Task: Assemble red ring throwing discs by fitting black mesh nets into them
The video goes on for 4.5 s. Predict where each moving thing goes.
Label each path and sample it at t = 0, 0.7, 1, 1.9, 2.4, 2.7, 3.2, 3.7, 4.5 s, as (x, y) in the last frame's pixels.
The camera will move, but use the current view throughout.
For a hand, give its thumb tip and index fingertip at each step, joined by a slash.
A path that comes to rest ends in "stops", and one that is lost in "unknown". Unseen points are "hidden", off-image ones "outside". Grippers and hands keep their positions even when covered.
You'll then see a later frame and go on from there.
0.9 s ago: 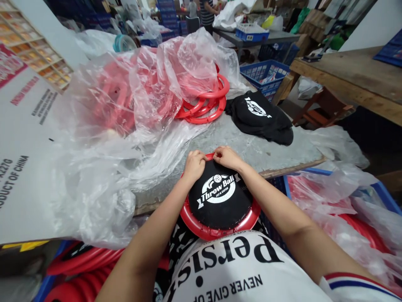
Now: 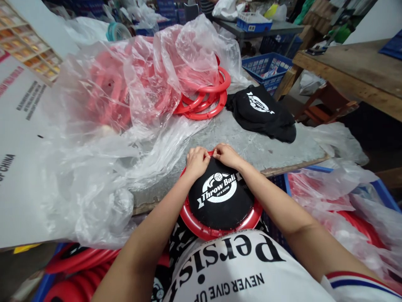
left hand: (207, 156)/(208, 159) (205, 155)/(206, 157) (202, 156)/(208, 157) (207, 162)/(212, 159) (208, 159)/(209, 162) (207, 159)/(208, 161) (205, 154)/(210, 153) (210, 167)/(207, 165) (208, 157)/(207, 160)
right hand: (214, 155)/(214, 157) (214, 153)/(214, 156) (216, 157)/(214, 158) (214, 161)/(216, 162) (215, 159)/(215, 161) (215, 157)/(215, 161) (223, 161)/(220, 159) (232, 159)/(228, 158) (233, 159)/(228, 158)

